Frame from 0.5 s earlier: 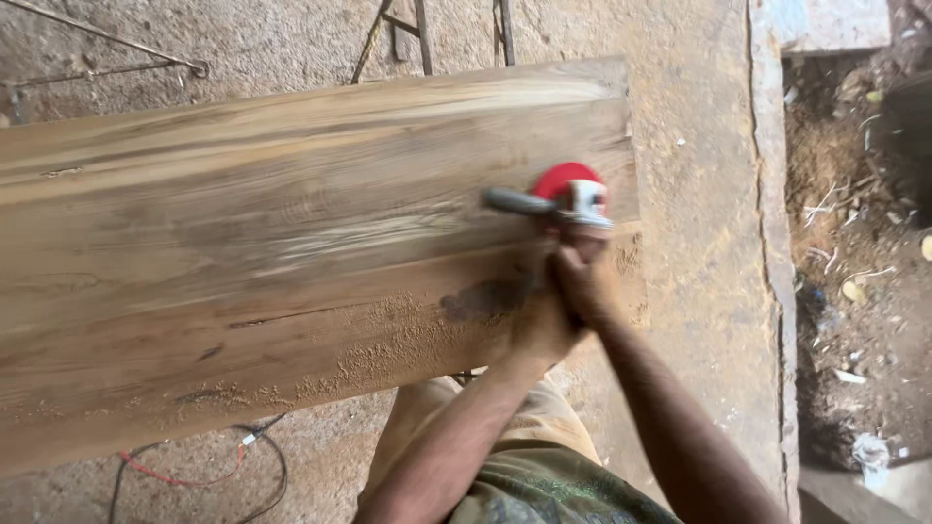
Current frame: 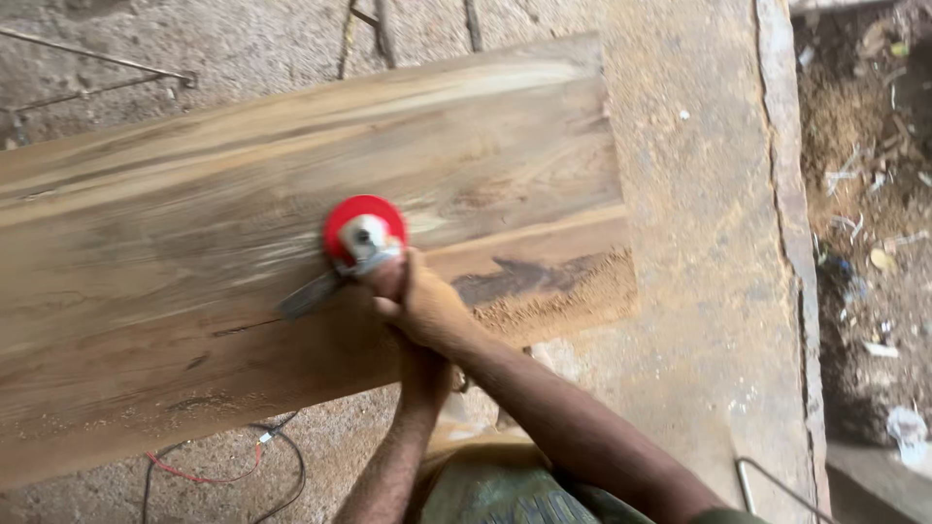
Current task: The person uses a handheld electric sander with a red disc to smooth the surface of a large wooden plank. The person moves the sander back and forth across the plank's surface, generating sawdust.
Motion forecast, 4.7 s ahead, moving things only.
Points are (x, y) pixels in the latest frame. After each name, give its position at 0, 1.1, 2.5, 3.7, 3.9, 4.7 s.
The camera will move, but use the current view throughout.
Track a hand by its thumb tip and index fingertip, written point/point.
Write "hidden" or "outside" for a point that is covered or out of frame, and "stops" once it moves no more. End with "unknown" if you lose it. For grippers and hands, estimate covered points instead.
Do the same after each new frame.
handheld electric sander with red disc: (370, 253) (585, 187) (593, 126) (607, 228) (597, 211) (624, 258)
left hand: (449, 320)/(418, 287) (604, 291)/(577, 235) (607, 218)/(579, 176) (616, 313)/(587, 242) (606, 301)/(572, 238) (608, 351)/(583, 283)
right hand: (385, 303)/(412, 258) (560, 229)/(588, 215) (564, 164)/(599, 154) (576, 258)/(609, 259) (568, 242)/(593, 237) (594, 280)/(631, 271)

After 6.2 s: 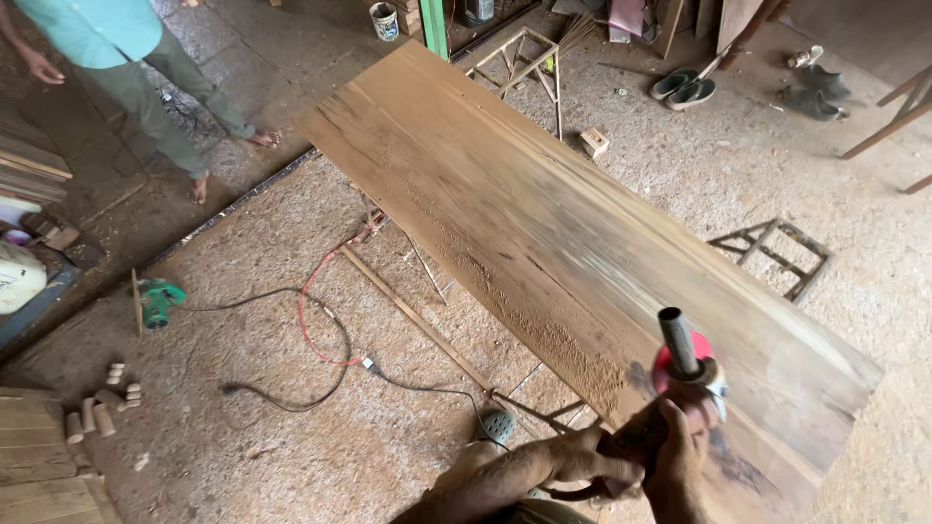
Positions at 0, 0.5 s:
handheld electric sander with red disc: (681, 390) (553, 278)
left hand: (635, 481)/(630, 473) (533, 352)/(513, 321)
right hand: (666, 404)/(665, 403) (593, 398)/(607, 398)

